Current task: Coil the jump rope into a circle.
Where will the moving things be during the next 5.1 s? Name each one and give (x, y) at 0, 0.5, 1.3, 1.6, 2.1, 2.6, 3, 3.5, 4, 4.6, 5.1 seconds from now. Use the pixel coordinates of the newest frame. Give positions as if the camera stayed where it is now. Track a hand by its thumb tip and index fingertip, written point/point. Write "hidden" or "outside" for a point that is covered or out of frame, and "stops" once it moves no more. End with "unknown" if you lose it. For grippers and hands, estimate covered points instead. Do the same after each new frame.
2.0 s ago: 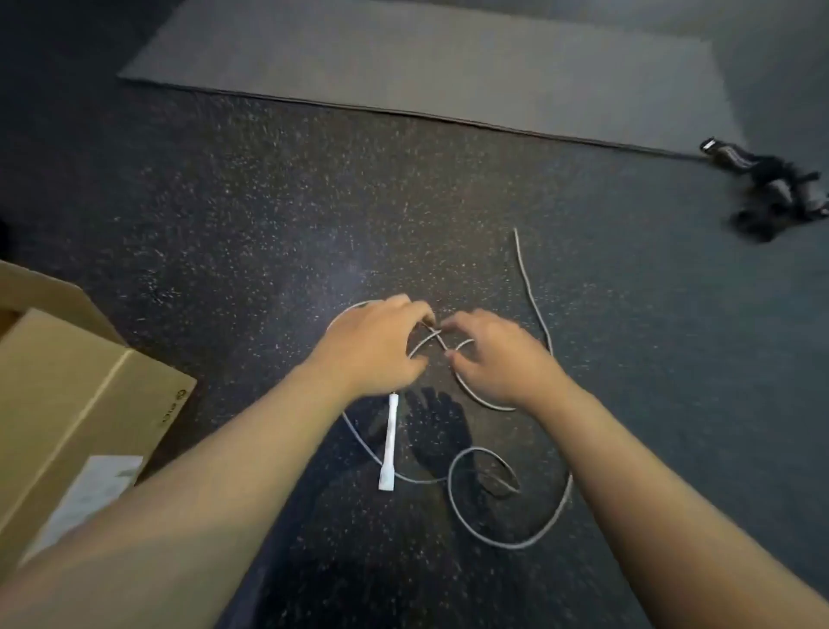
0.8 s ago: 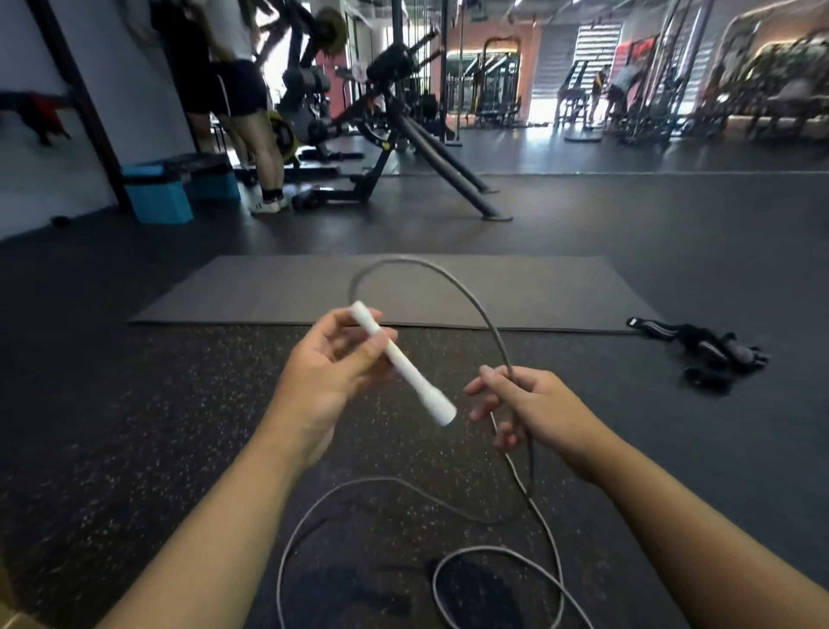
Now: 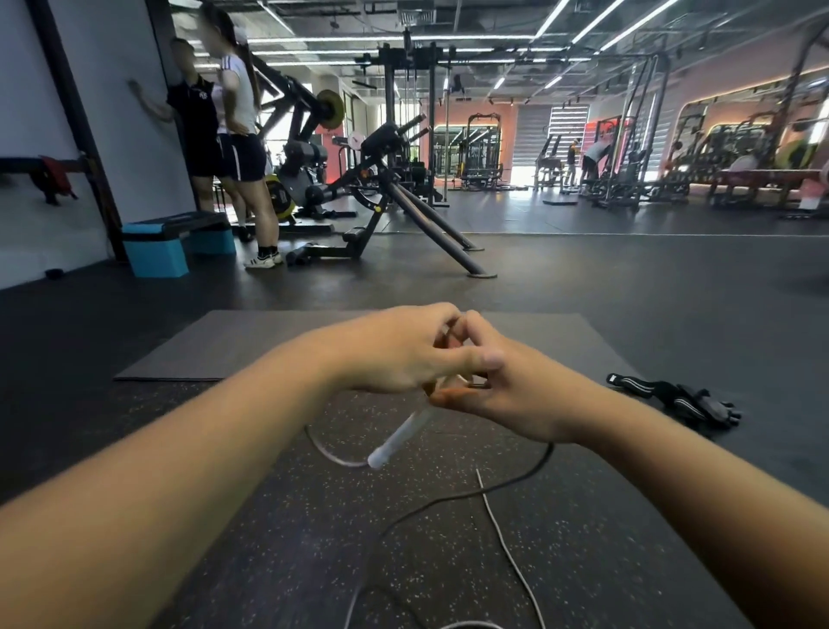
gray jump rope with white handle: (421, 421) (435, 422) (452, 335) (454, 356) (429, 326) (436, 242) (428, 270) (457, 410) (471, 353) (445, 333) (375, 279)
left hand: (502, 360)/(473, 354) (423, 304)/(435, 341) (370, 335)/(385, 341) (504, 236)/(491, 279) (437, 206)/(392, 257) (315, 208)/(353, 245) (329, 299)/(379, 325) (462, 331)/(530, 249) (430, 302)/(418, 309) (484, 273)/(455, 304) (373, 195)/(355, 230)
right hand: (433, 398)/(439, 353) (497, 350)/(511, 375) (519, 286)/(489, 297) (465, 299)/(458, 315) (525, 325)/(528, 348) (453, 418)/(444, 339) (483, 250)/(491, 310) (461, 327)/(456, 323) (490, 324)/(502, 342) (506, 346)/(505, 328) (541, 305)/(550, 333)

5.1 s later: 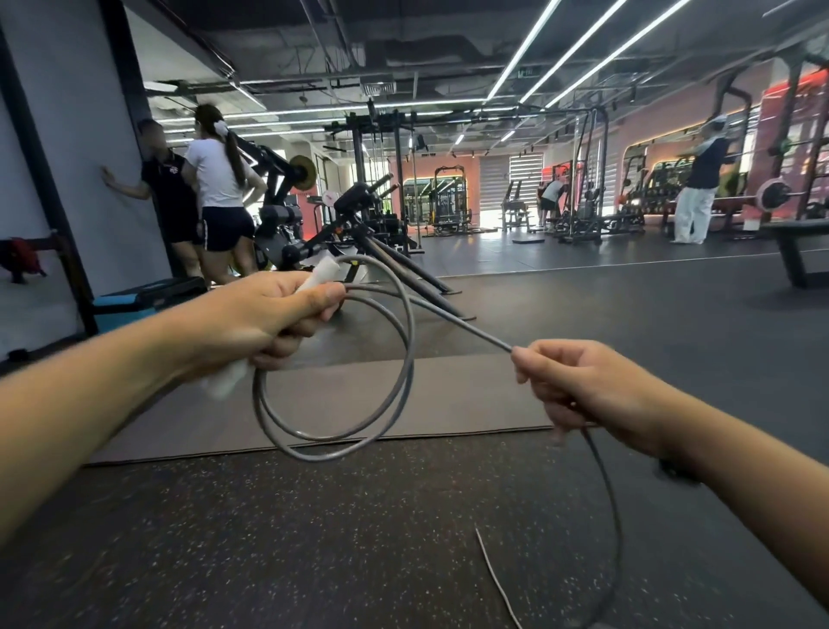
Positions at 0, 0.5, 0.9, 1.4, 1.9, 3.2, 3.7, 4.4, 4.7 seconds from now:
gray jump rope with white handle: (343, 363) (379, 309) (408, 325) (446, 441) (482, 452) (422, 322) (444, 328) (450, 377) (451, 354)
left hand: (339, 274)/(324, 308) (325, 316)/(356, 324) (403, 357)/(407, 362) (503, 405)/(500, 323) (519, 369)/(502, 373) (332, 280)/(345, 289) (377, 355)/(376, 337) (459, 361)/(369, 223) (405, 362)/(414, 341)
right hand: (512, 365)/(525, 392) (446, 356)/(421, 357) (463, 318)/(455, 351) (463, 364)/(477, 368) (445, 355)/(453, 295) (433, 331)/(436, 340) (489, 260)/(495, 297) (426, 289)/(445, 326) (447, 284)/(472, 321)

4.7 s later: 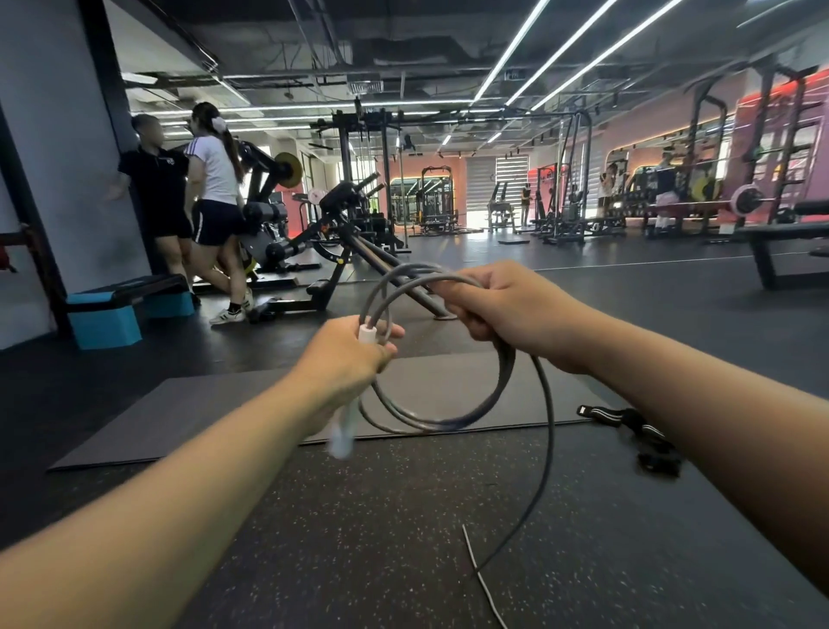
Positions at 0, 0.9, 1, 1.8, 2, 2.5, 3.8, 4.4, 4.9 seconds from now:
gray jump rope with white handle: (434, 353) (419, 361) (422, 361) (376, 303) (360, 258) (378, 275) (427, 431) (290, 385) (355, 273)
left hand: (388, 360)/(397, 340) (374, 239)/(412, 313) (400, 276)/(414, 324) (294, 211)/(272, 271) (263, 234)/(272, 282) (293, 301)/(322, 336) (413, 361)/(406, 373) (311, 330)/(276, 351) (323, 272)/(346, 296)
right hand: (430, 283)/(455, 319) (430, 275)/(462, 306) (430, 280)/(463, 309) (528, 319)/(546, 351) (501, 385)/(501, 409) (379, 370)/(381, 340) (405, 365)/(426, 358) (504, 342)/(557, 351) (428, 318)/(407, 333)

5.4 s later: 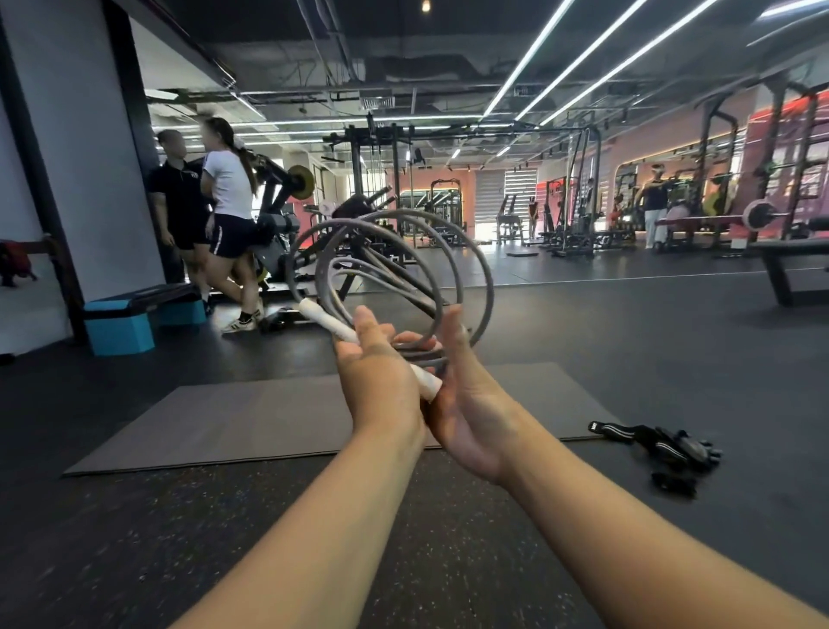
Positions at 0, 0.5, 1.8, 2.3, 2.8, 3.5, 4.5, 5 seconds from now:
gray jump rope with white handle: (392, 292) (383, 323) (468, 421) (506, 438) (504, 453) (407, 332) (436, 327) (437, 410)
left hand: (362, 308)/(388, 327) (376, 357)/(411, 350) (503, 380)/(477, 369) (491, 375)/(472, 360) (504, 368)/(501, 378) (316, 262)/(326, 269) (366, 350)/(293, 297) (470, 357)/(437, 358)
right hand: (437, 313)/(381, 338) (425, 324)/(417, 358) (447, 346)/(477, 337) (433, 367)/(425, 334) (380, 304)/(406, 308) (512, 348)/(508, 366) (433, 276)/(466, 308) (436, 333)/(448, 346)

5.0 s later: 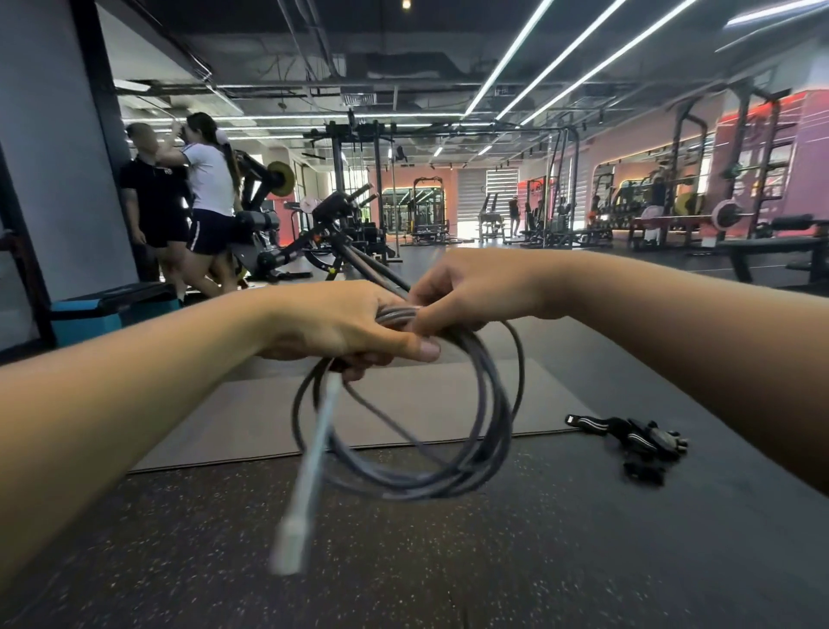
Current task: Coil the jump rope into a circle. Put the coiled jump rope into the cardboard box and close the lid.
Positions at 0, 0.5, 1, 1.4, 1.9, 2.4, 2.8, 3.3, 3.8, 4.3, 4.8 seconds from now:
gray jump rope with white handle: (408, 405) (345, 397) (368, 280) (387, 296) (385, 317) (426, 402) (420, 402) (387, 390) (311, 410) outside outside
left hand: (439, 353)/(409, 354) (346, 280)/(309, 329) (249, 261)/(297, 299) (296, 301)/(342, 335) (357, 344)/(344, 354) (434, 330)/(515, 262) (394, 327)/(398, 323) (334, 346)/(330, 355) (298, 368)/(275, 389) outside unknown
right hand: (407, 329)/(419, 342) (484, 316)/(513, 353) (497, 445)/(446, 395) (407, 318)/(402, 318) (410, 291)/(427, 327) (427, 342)/(429, 350) (452, 335)/(464, 353) (405, 355)/(402, 360) (356, 372)/(336, 384) outside outside

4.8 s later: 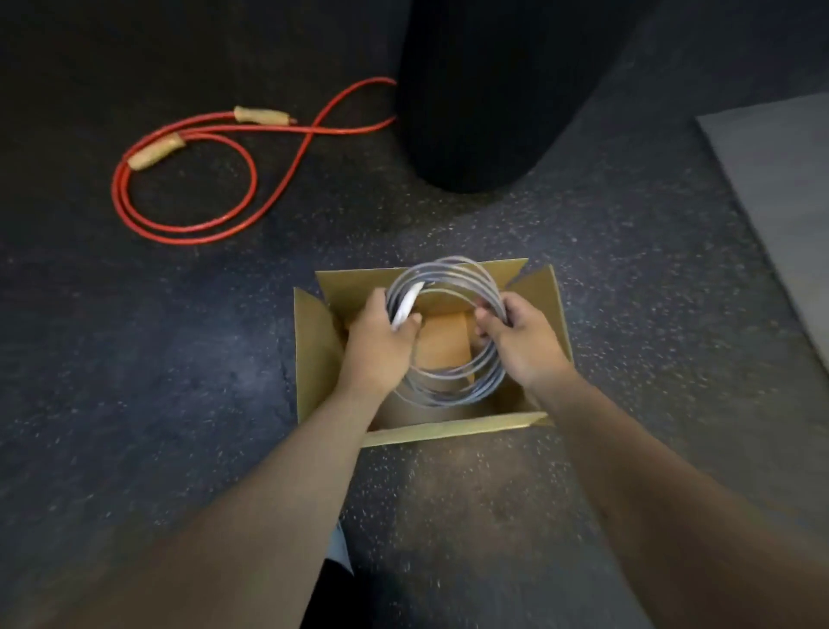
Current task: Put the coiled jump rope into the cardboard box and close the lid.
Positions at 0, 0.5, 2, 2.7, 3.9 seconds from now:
gray jump rope with white handle: (447, 331) (429, 370) (424, 348) (424, 348) hidden
left hand: (419, 311)/(411, 303) (405, 359)/(396, 351) (413, 452)/(367, 353) (419, 394)/(399, 362) (417, 350)/(399, 308)
right hand: (482, 314)/(477, 320) (445, 340)/(444, 346) (501, 445)/(513, 328) (437, 396)/(445, 357) (442, 353)/(440, 320)

